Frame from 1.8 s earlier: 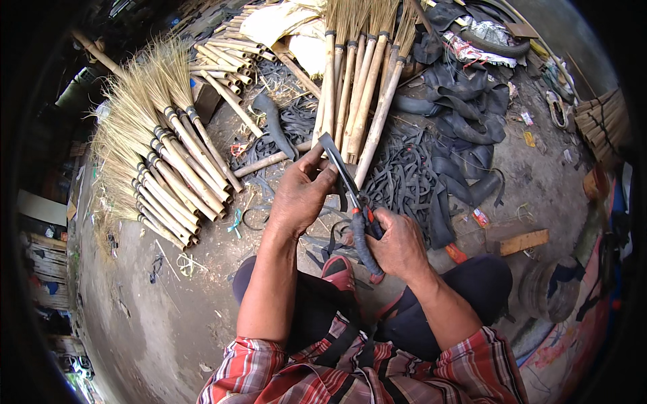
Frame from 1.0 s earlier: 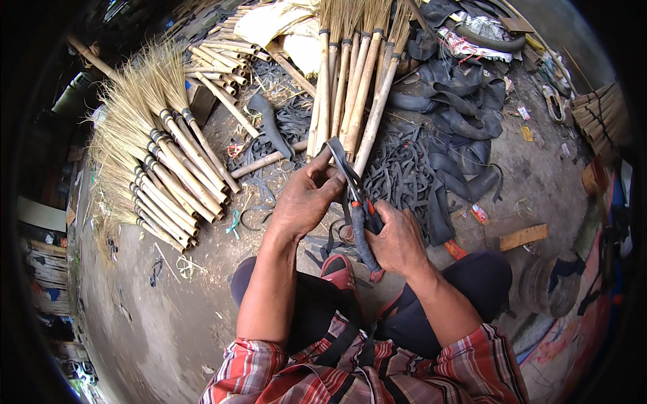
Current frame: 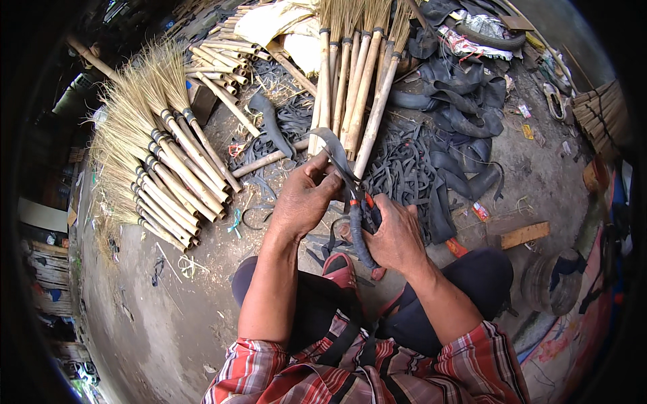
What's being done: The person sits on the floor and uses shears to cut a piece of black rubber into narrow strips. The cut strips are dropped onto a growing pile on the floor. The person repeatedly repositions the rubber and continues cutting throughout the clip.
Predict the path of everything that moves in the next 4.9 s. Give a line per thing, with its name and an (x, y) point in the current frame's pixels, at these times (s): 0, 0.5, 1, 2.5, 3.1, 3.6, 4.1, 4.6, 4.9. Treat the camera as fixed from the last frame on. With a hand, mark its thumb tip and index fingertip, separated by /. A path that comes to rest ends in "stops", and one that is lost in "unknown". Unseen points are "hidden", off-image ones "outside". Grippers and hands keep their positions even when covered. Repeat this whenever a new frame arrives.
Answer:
narrow black rubber piece: (337, 155) (333, 150) (327, 146) (325, 146) (336, 151) (333, 154) (330, 155) (335, 159) (343, 165)
left hand: (339, 171)/(342, 149) (341, 171)/(344, 152) (334, 165)/(341, 150) (331, 159)/(337, 141) (336, 163)/(344, 150) (336, 169)/(347, 155) (330, 161)/(339, 147) (333, 160)/(342, 146) (344, 167)/(353, 156)

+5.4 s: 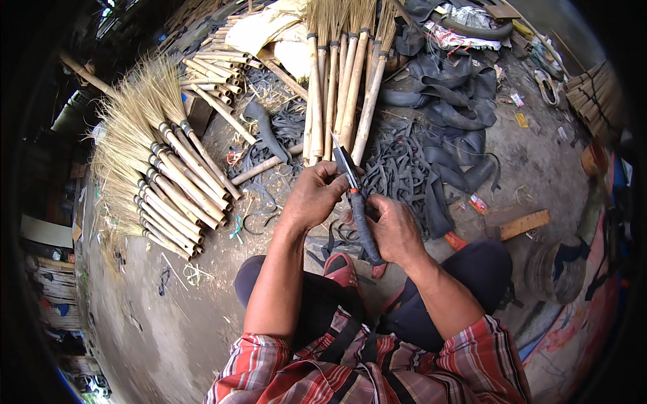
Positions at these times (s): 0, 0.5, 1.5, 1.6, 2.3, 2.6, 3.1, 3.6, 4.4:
large shears with wrapped handles: (355, 191) (397, 170) (486, 148) (481, 145) (464, 145) (438, 164) (433, 157) (385, 182) (373, 195)
narrow black rubber piece: (339, 170) (367, 157) hidden hidden hidden hidden hidden hidden hidden
wide black rubber piece: hidden (396, 252) (401, 244) (398, 250) (424, 168) (405, 194) (395, 182) (312, 149) (298, 134)
left hand: (352, 180)/(358, 177) (377, 162)/(372, 169) (388, 244)/(385, 238) (391, 220)/(386, 221) (407, 167)/(407, 178) (397, 187)/(390, 195) (389, 165)/(402, 197) (342, 150)/(344, 140) (326, 143)/(321, 126)
right hand: (343, 216)/(363, 215) (383, 190)/(389, 206) (466, 159)/(464, 171) (458, 162)/(460, 172) (434, 166)/(443, 162) (421, 189)/(428, 180) (408, 177)/(414, 170) (370, 211)/(379, 210) (368, 226)/(366, 216)

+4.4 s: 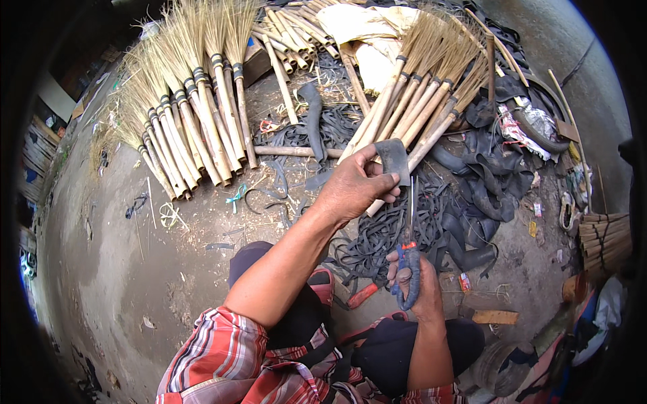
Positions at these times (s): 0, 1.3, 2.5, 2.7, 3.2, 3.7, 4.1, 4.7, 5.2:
wide black rubber piece: (392, 162) (406, 181) (415, 199) (417, 199) (421, 201) (420, 200) stops
left hand: (398, 178)/(396, 157) (406, 196)/(407, 180) (414, 207)/(417, 187) (414, 206)/(417, 186) (417, 208)/(420, 189) (415, 207)/(418, 184) (413, 211)/(416, 189) stops
right hand: (397, 272)/(390, 258) (384, 264)/(388, 260) (388, 252)/(395, 255) stops

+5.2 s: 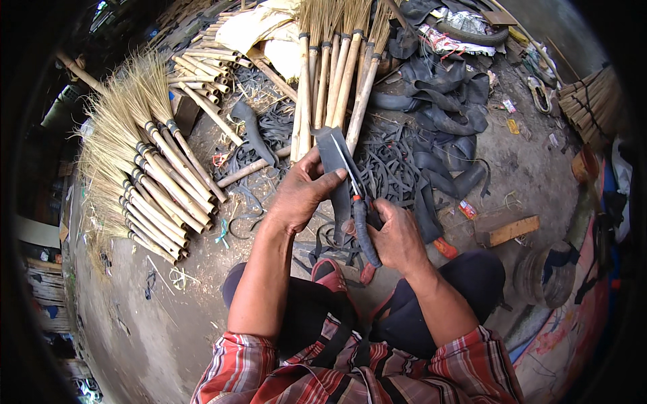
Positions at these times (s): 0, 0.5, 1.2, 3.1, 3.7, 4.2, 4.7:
large shears with wrapped handles: (358, 198) (354, 221) (368, 205) (356, 205) stops
wide black rubber piece: (333, 162) (293, 141) (330, 149) (323, 152) (320, 150) (325, 155) (324, 149)
left hand: (345, 171)/(342, 147) (298, 138)/(289, 121) (343, 167)/(336, 137) (334, 165)/(331, 140) (334, 168)/(332, 148) (335, 167)/(332, 147) (340, 175)/(337, 148)
right hand: (347, 225)/(369, 220) (350, 243)/(365, 244) (359, 232)/(363, 232) (341, 236)/(374, 225) stops

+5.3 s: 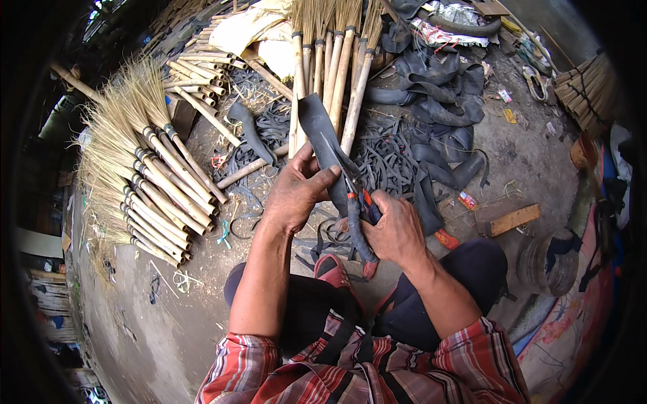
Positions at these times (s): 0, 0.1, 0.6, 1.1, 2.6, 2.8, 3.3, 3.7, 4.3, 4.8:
large shears with wrapped handles: (355, 196) (353, 198) (355, 193) (355, 191) (360, 184) (362, 184) (368, 187) (485, 151) (408, 150) (360, 201)
wide black rubber piece: (322, 143) (319, 145) (326, 146) (329, 152) (336, 168) (336, 168) (344, 171) (407, 187) (344, 165) (301, 131)
left hand: (337, 166)/(333, 141) (331, 161)/(325, 136) (336, 165)/(332, 139) (338, 165)/(339, 147) (342, 176)/(346, 154) (341, 176)/(343, 150) (346, 156)/(345, 141) (380, 211)/(377, 219) (344, 165)/(350, 148) (315, 149)/(293, 127)
right hand: (341, 225)/(377, 216) (339, 226)/(374, 218) (342, 221)/(374, 214) (339, 218)/(374, 210) (345, 211)/(374, 212) (348, 207)/(367, 208) (350, 207)/(363, 196) (462, 143)/(465, 145) (387, 173)/(389, 179) (352, 239)/(355, 222)

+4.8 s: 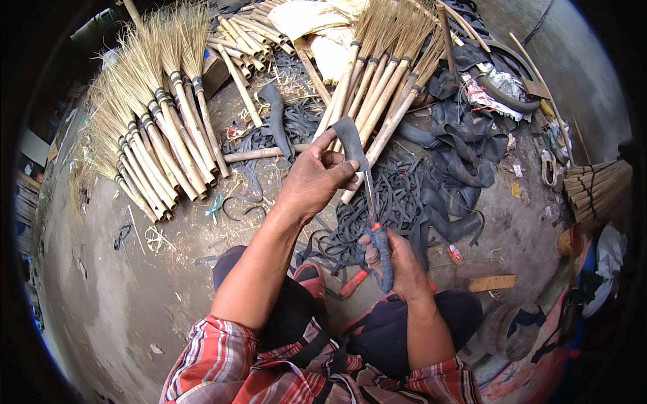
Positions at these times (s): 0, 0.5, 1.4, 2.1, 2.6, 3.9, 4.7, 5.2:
wide black rubber piece: (350, 142) (362, 158) (370, 170) (364, 168) (366, 167) (371, 174) stops
left hand: (359, 164)/(340, 134) (366, 180)/(360, 149) (376, 192)/(379, 167) (371, 181)/(373, 156) (375, 180)/(374, 157) (374, 186)/(377, 160) stops
right hand: (359, 258)/(364, 243) (367, 248)/(369, 244) (362, 239)/(370, 240) (358, 241)/(369, 243) (357, 238)/(371, 241) (357, 236)/(379, 235) (356, 237)/(383, 242) (355, 236)/(385, 240)

